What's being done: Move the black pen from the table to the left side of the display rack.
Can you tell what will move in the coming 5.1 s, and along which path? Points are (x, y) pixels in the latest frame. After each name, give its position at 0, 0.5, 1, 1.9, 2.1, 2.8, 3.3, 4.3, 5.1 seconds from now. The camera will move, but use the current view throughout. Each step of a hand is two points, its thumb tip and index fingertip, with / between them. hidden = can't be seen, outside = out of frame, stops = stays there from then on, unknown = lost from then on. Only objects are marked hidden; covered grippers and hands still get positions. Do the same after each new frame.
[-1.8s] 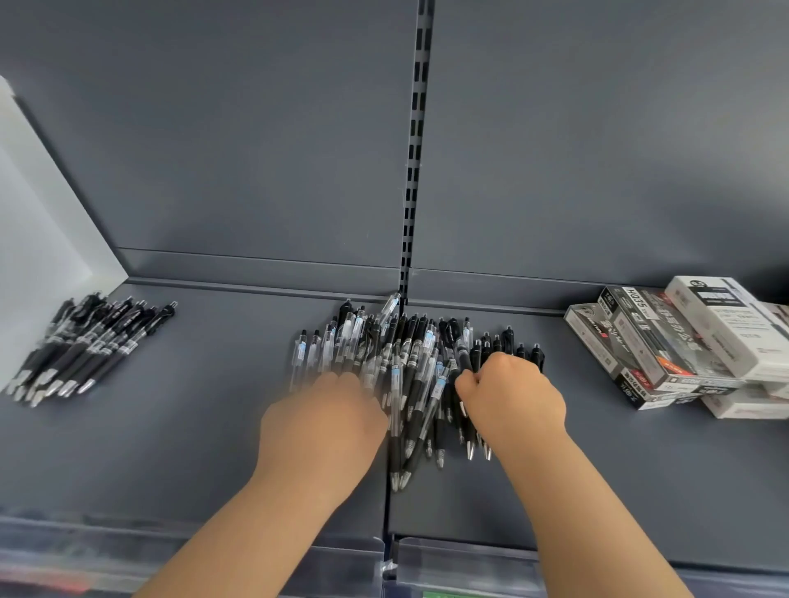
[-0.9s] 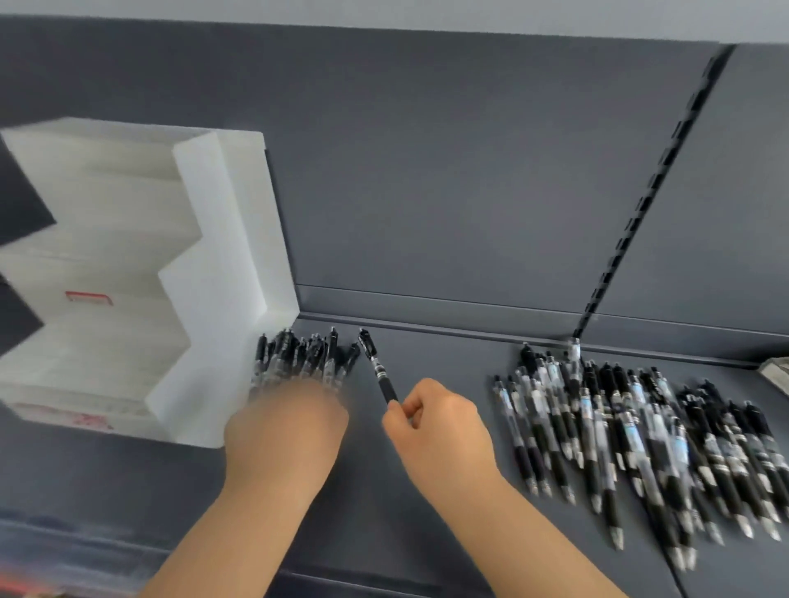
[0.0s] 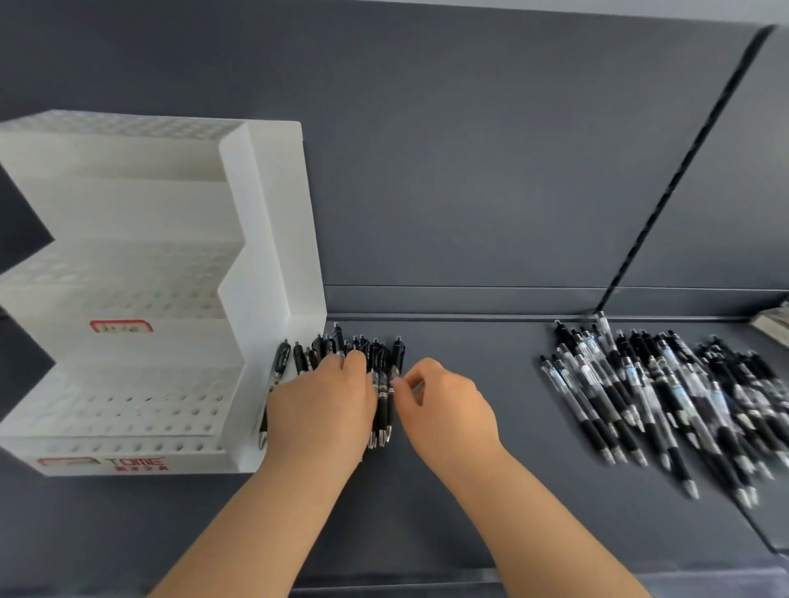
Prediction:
black gel pen: hidden hidden hidden outside outside outside (696, 367) (347, 387) hidden
black gel pen: hidden hidden hidden (770, 395) (763, 393) outside (677, 372) (308, 394) hidden
left hand: (352, 399)/(345, 398) (519, 402)/(515, 404) (704, 421)/(701, 424) outside/(746, 420) outside/(746, 432) outside/(786, 441) (687, 405)/(672, 435) (335, 416)/(305, 422) (511, 460)/(506, 463)
right hand: (397, 373)/(404, 385) (569, 367)/(571, 378) (751, 394)/(753, 410) outside outside outside (701, 398)/(717, 423) (353, 392)/(377, 421) (568, 431)/(594, 467)

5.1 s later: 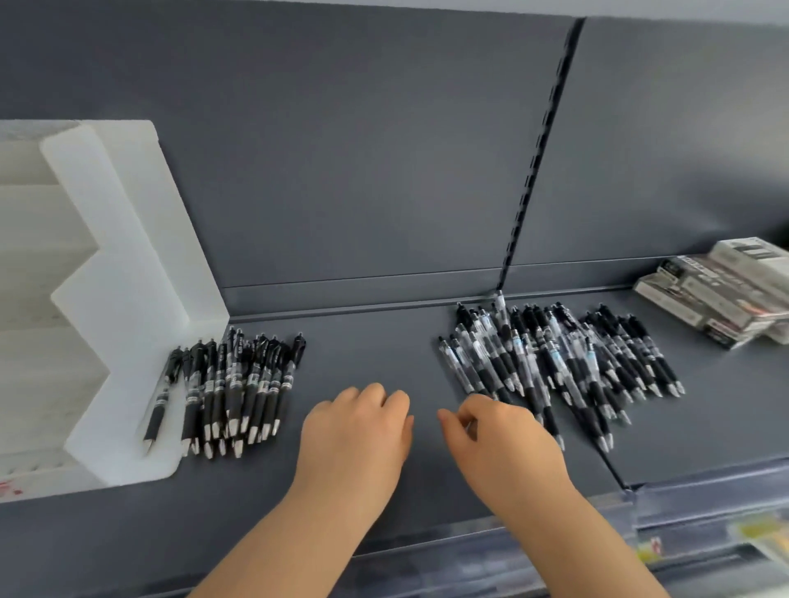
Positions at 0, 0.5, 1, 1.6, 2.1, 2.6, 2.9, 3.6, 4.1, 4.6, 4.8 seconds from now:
black gel pen: hidden (685, 332) (677, 351) (709, 347) (693, 329) (562, 318) (379, 345) (215, 367) hidden hidden hidden
black gel pen: hidden hidden (644, 339) (646, 333) (658, 335) (491, 335) (299, 360) (195, 366) hidden hidden hidden
left hand: (395, 436)/(384, 438) (584, 397)/(588, 401) (615, 405)/(629, 410) (666, 373)/(655, 368) (683, 357)/(654, 359) (508, 355)/(493, 380) (306, 387)/(290, 417) (204, 373)/(188, 394) (305, 413)/(283, 412) (549, 386)/(542, 386) (613, 372)/(596, 383)
right hand: (439, 400)/(461, 431) (661, 347)/(675, 370) (673, 363)/(688, 376) (701, 369)/(737, 380) (693, 355)/(709, 371) (564, 348)/(584, 366) (386, 375)/(408, 396) (217, 365)/(244, 394) (332, 361)/(353, 383) (584, 353)/(606, 376) (641, 364)/(674, 386)

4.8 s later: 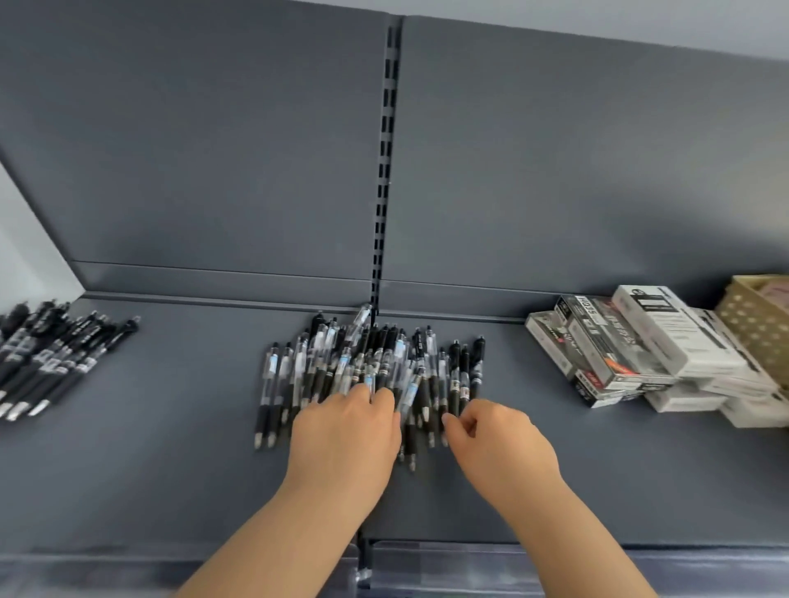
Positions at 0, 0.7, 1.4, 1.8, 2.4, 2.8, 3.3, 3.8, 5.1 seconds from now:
black gel pen: (476, 374) (483, 371) (511, 398) (504, 385) (278, 332) (30, 322) (10, 340) hidden hidden
black gel pen: hidden hidden (470, 375) (481, 380) (206, 337) outside outside hidden hidden
left hand: (398, 410)/(380, 419) (436, 434)/(417, 432) (457, 411)/(450, 397) (473, 403)/(457, 400) (209, 386)/(167, 398) outside outside (9, 351)/(16, 355) (420, 403)/(406, 409)
right hand: (446, 406)/(469, 438) (477, 393)/(499, 410) (507, 422)/(539, 443) (504, 406)/(529, 428) (279, 358)/(298, 384) (30, 349)/(55, 372) (7, 344)/(35, 372) (64, 357)/(102, 379) (467, 403)/(489, 418)

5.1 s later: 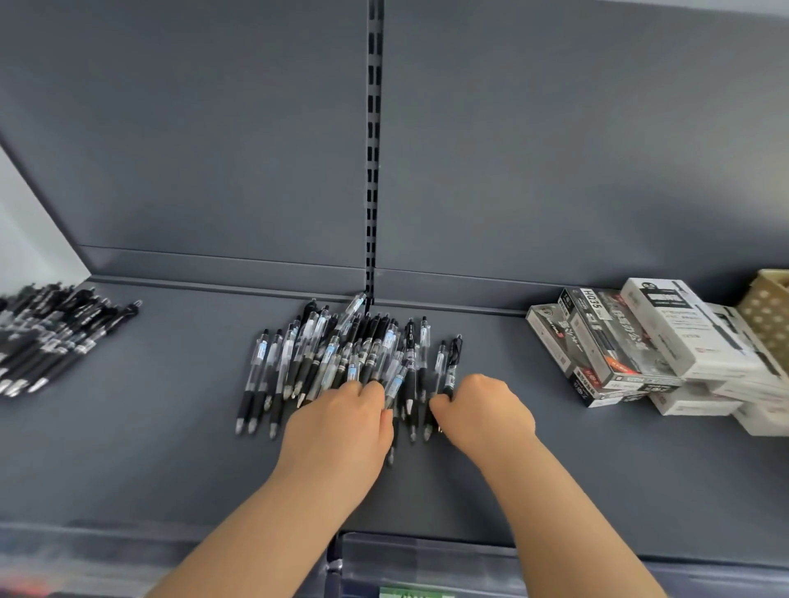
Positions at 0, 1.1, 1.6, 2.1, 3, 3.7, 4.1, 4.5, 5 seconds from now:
black gel pen: (451, 371) (392, 347) (130, 316) outside hidden hidden hidden hidden hidden
black gel pen: (409, 359) (359, 350) (98, 320) outside hidden hidden hidden hidden hidden
left hand: (396, 394)/(384, 400) (363, 370)/(345, 380) (97, 399)/(51, 397) outside (117, 364)/(79, 354) (326, 360)/(317, 363) (363, 393)/(341, 405) (407, 354)/(380, 366) (393, 401)/(361, 410)
right hand: (451, 396)/(471, 412) (395, 373)/(410, 395) (123, 342)/(144, 361) outside/(9, 331) (151, 323)/(163, 348) (377, 349)/(384, 378) (417, 369)/(427, 397) (442, 377)/(453, 403) (398, 372)/(418, 392)

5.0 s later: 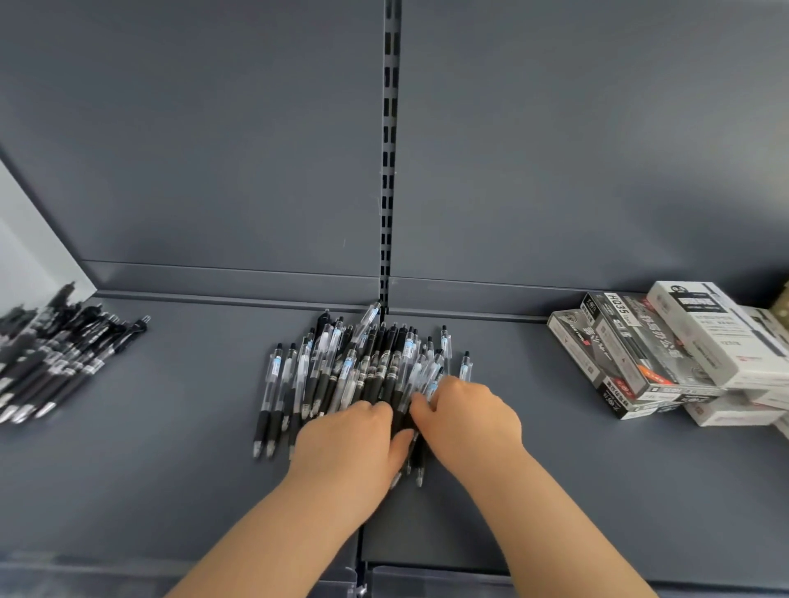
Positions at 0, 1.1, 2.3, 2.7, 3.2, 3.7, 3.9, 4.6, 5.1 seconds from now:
black gel pen: hidden (403, 369) (377, 347) (223, 331) outside (13, 343) hidden hidden hidden
black gel pen: hidden (371, 355) (314, 361) (187, 336) outside outside hidden hidden hidden
left hand: (418, 420)/(384, 429) (369, 361)/(352, 369) (306, 373)/(293, 397) (178, 359)/(157, 388) outside outside (13, 366)/outside (229, 382)/(214, 382) (359, 390)/(348, 391)
right hand: (420, 387)/(443, 408) (395, 395)/(410, 408) (388, 384)/(409, 399) (231, 373)/(246, 388) (7, 364)/outside (10, 343)/(28, 362) (32, 348)/(45, 366) (244, 377)/(257, 390) (398, 389)/(403, 406)

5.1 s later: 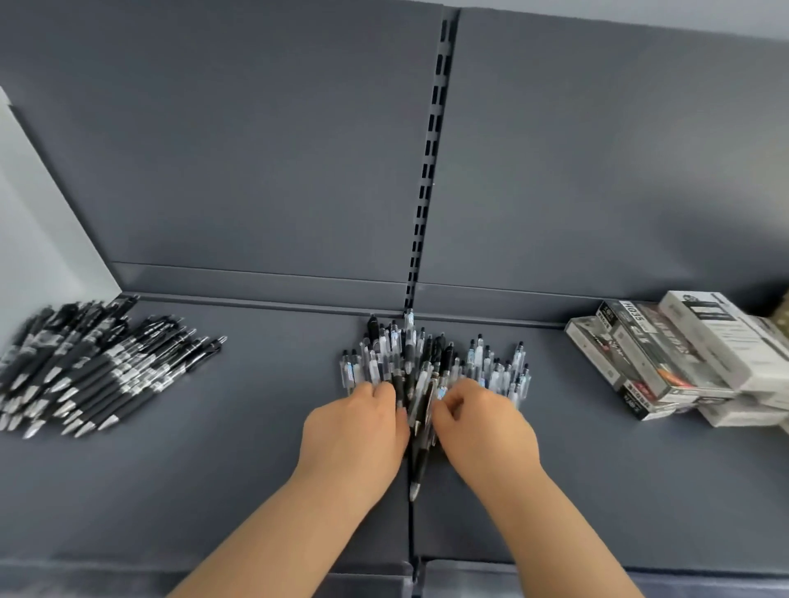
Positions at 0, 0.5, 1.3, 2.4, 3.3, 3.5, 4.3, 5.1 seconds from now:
black gel pen: hidden hidden hidden (433, 348) (356, 328) (282, 318) (7, 334) hidden
black gel pen: hidden hidden hidden hidden (434, 305) (332, 323) (126, 343) hidden
left hand: (407, 392)/(392, 393) (401, 386)/(386, 396) (433, 413)/(433, 405) (426, 371)/(405, 396) (346, 358)/(333, 385) (268, 350)/(251, 385) (21, 355)/outside (252, 368)/(228, 382)
right hand: (441, 391)/(444, 408) (465, 374)/(466, 386) (477, 423)/(469, 425) (474, 366)/(472, 378) (447, 266)/(483, 270) (342, 279)/(374, 288) (141, 322)/(145, 323) (291, 366)/(302, 391)

